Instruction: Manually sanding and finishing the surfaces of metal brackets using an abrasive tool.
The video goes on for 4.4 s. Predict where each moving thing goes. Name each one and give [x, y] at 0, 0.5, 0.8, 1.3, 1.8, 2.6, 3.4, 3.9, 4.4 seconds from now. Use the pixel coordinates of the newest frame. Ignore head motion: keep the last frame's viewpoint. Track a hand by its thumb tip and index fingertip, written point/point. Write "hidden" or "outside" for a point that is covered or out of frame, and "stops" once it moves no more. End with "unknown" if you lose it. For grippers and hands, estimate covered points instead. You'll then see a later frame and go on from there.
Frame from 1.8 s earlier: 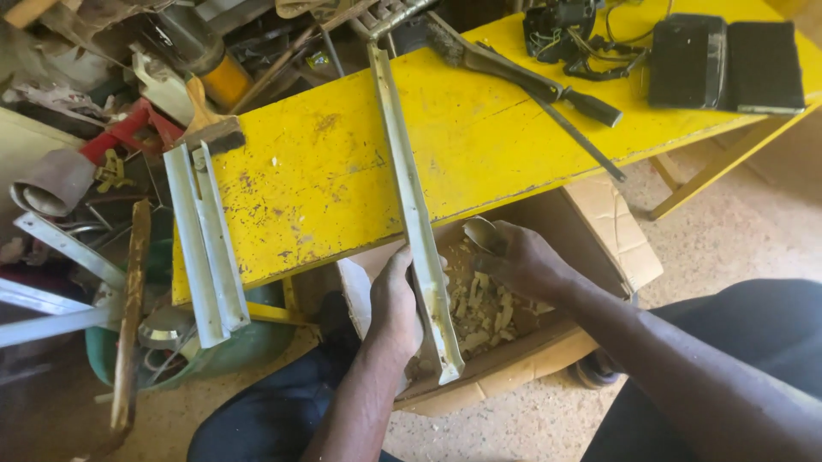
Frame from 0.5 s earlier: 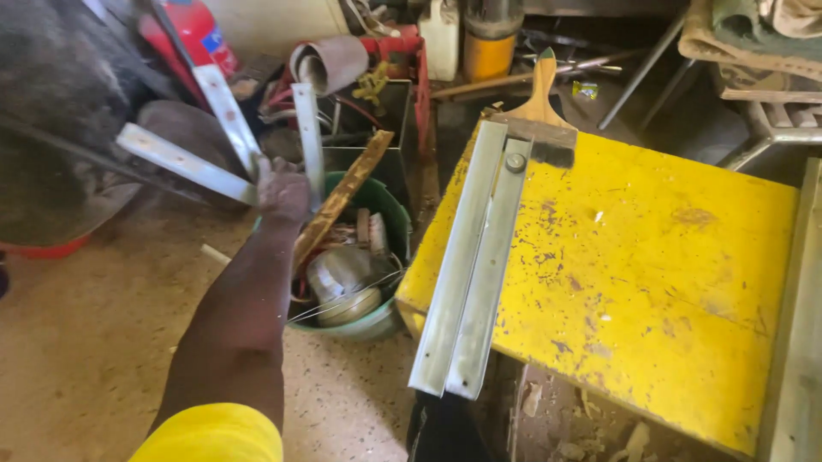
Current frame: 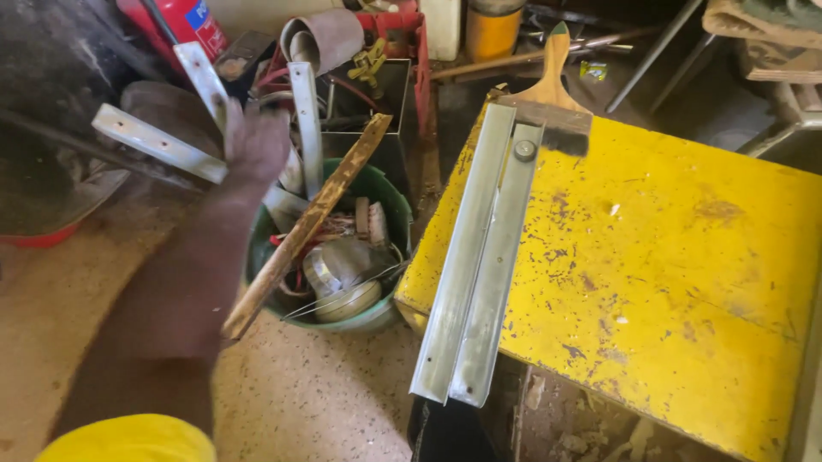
long bent metal bracket: [814, 411] [814, 411] [814, 411] [814, 411] [771, 418] [584, 286] [585, 276] stops
short rusty metal bracket: hidden outside [440, 73] outside outside outside outside [820, 446] [785, 433]
left hand: [262, 114]/[270, 126] outside outside outside outside [591, 453]/[540, 403] outside [747, 429]/outside [737, 444]/outside

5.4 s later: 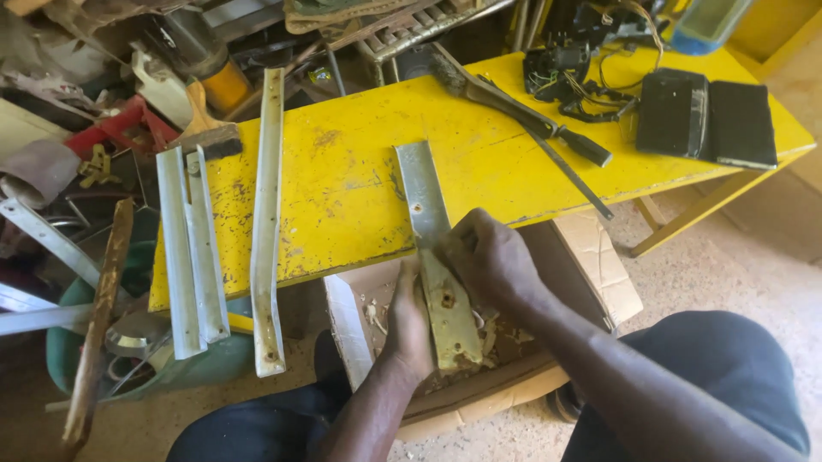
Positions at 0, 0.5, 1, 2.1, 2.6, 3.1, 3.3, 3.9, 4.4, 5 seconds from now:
short rusty metal bracket: [437, 257] [437, 251] [439, 247] [433, 243] [424, 238] [428, 246] [424, 240] [437, 256] [419, 240] [424, 234]
piece of sandpaper: [443, 250] [428, 216] [431, 196] [435, 183] [424, 217] [418, 195] [420, 226] [429, 166] [417, 204] [430, 223]
left hand: [405, 260]/[454, 264] [419, 268]/[459, 272] [421, 262]/[469, 280] [414, 255]/[462, 277] [407, 248]/[451, 275] [413, 255]/[459, 286] [412, 263]/[452, 281] [408, 255]/[460, 292] [409, 251]/[448, 272] [414, 245]/[450, 260]
right hand: [446, 244]/[453, 241] [421, 205]/[432, 224] [421, 180]/[424, 166] [423, 197]/[425, 178] [422, 221]/[410, 195] [400, 183]/[415, 200] [422, 231]/[405, 212] [412, 168]/[412, 178] [412, 212]/[404, 209] [449, 219]/[446, 188]

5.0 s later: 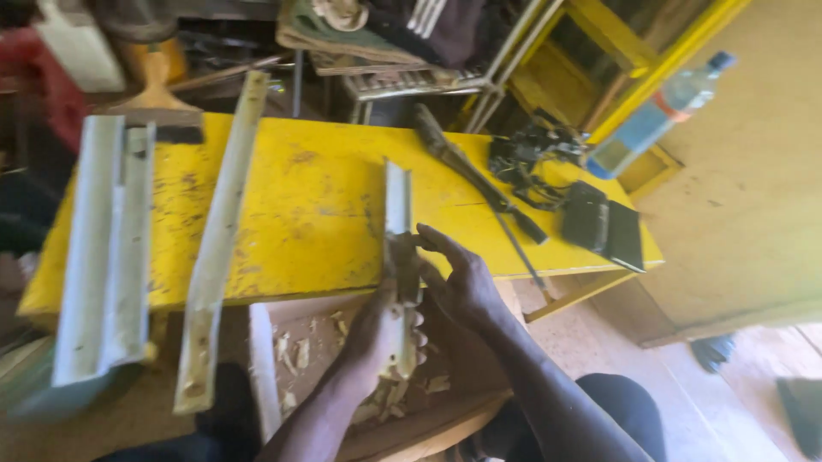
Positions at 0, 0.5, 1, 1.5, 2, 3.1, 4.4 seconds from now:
short rusty metal bracket: [401, 269] [400, 271] [388, 269] [392, 269] [383, 276] [399, 267] [407, 266]
piece of sandpaper: [403, 263] [403, 263] [403, 263] [403, 263] [403, 263] [403, 263] [416, 227]
left hand: [392, 279]/[418, 299] [383, 277]/[418, 309] [374, 275]/[397, 305] [372, 300]/[374, 285] [354, 330]/[367, 288] [378, 278]/[417, 304] [398, 293]/[417, 316]
right hand: [425, 260]/[425, 231] [595, 201]/[588, 223] [619, 197]/[627, 207] [592, 196]/[611, 211] [597, 196]/[599, 199] [494, 231]/[484, 223] [418, 230]/[413, 230]

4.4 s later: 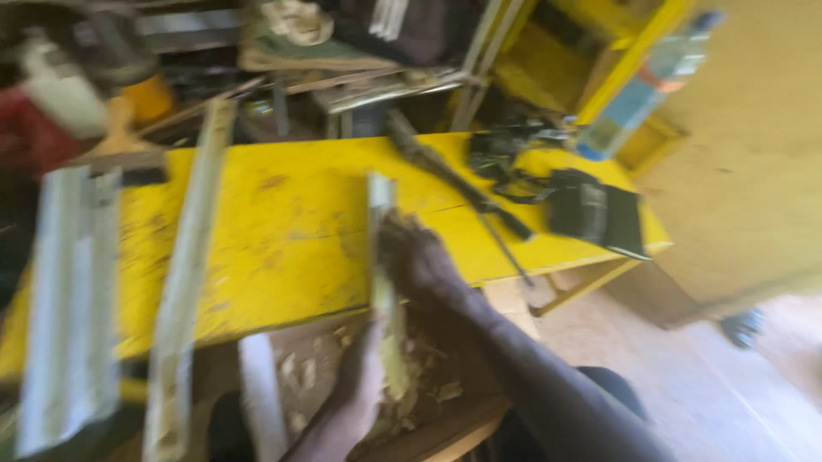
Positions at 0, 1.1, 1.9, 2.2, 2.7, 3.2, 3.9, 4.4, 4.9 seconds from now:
short rusty metal bracket: [385, 285] [360, 265] [347, 264] [364, 264] [355, 266] [359, 267] [356, 268] stops
left hand: [377, 315]/[401, 336] [346, 305]/[378, 319] [325, 300]/[359, 316] [342, 301]/[376, 315] [331, 298]/[369, 317] [337, 301]/[369, 320] [333, 302]/[366, 321] [334, 303]/[372, 340] [332, 301]/[373, 343]
right hand: [385, 250]/[380, 249] [658, 229]/[652, 196] [697, 234]/[690, 208] [693, 232]/[685, 205] [648, 234]/[652, 221] [659, 232]/[644, 208] [687, 238]/[683, 206] [692, 220]/[703, 188] [670, 214]/[669, 190]

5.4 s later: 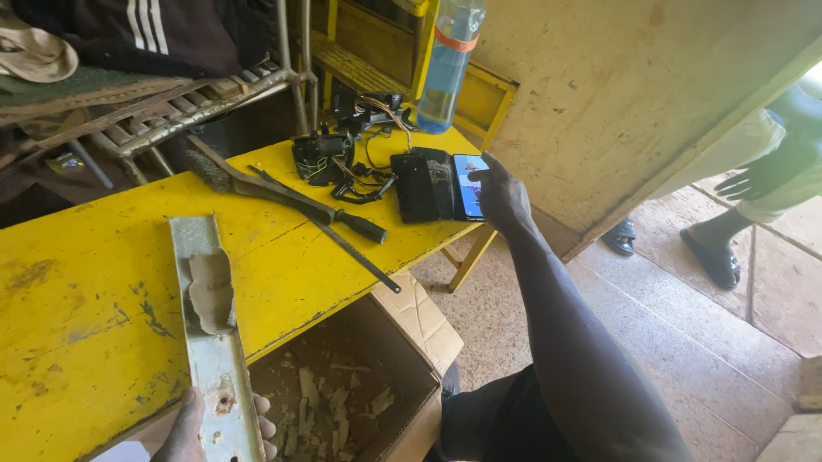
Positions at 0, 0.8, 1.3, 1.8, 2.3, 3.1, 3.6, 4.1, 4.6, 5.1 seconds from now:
short rusty metal bracket: [213, 340] [213, 341] [210, 338] [212, 341] [212, 341] [211, 343] [213, 345] [214, 345] [215, 354] [224, 371]
piece of sandpaper: [211, 291] [211, 291] [211, 291] [211, 291] [211, 291] [211, 291] [211, 291] [211, 291] [211, 291] [225, 303]
left hand: [188, 383]/[263, 406] [188, 385]/[263, 403] [185, 385]/[249, 394] [188, 385]/[264, 405] [186, 383]/[262, 403] [188, 388]/[263, 414] [190, 387]/[264, 413] [189, 387]/[263, 411] [183, 389]/[256, 395] [202, 411]/[254, 399]
right hand: [485, 168]/[481, 151] [504, 166]/[504, 141] [506, 167]/[508, 144] [476, 175]/[471, 151] [485, 169]/[501, 147] [466, 178]/[507, 162] [464, 179]/[508, 161] [470, 168]/[508, 165] [396, 186]/[393, 170] [213, 363]/[201, 316]

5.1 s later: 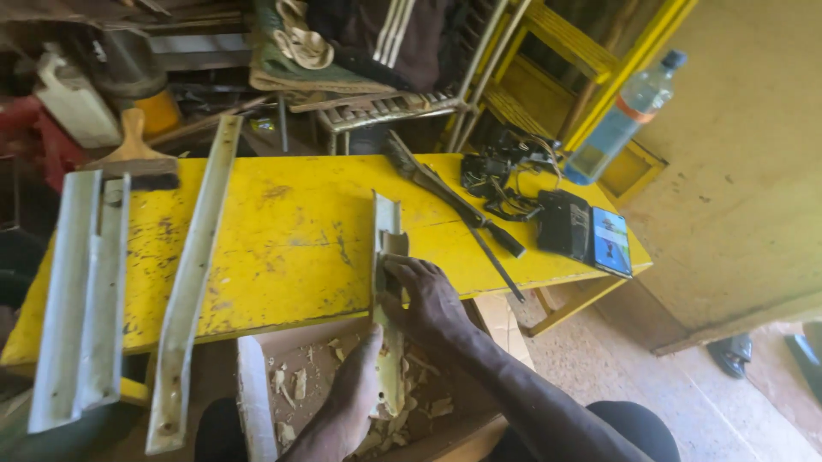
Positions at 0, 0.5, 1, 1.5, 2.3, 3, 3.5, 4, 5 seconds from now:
short rusty metal bracket: [388, 305] [383, 305] [384, 303] [385, 304] [389, 301] [379, 301] [381, 300] [385, 301] [372, 289]
piece of sandpaper: [393, 258] [387, 212] [393, 207] [390, 207] [397, 249] [381, 226] [390, 261] [390, 264] [373, 245]
left hand: [375, 325]/[394, 338] [378, 340]/[393, 337] [377, 347]/[384, 327] [380, 345]/[395, 338] [388, 346]/[405, 347] [381, 341]/[393, 338] [389, 341]/[397, 345] [392, 337]/[410, 341] [377, 323]/[394, 334]
right hand: [383, 296]/[385, 259] [373, 203]/[373, 221] [383, 202]/[388, 196] [370, 192]/[372, 206] [398, 268]/[391, 225] [372, 227]/[372, 202] [400, 297]/[385, 254] [408, 295]/[377, 278] [367, 259]/[359, 241]

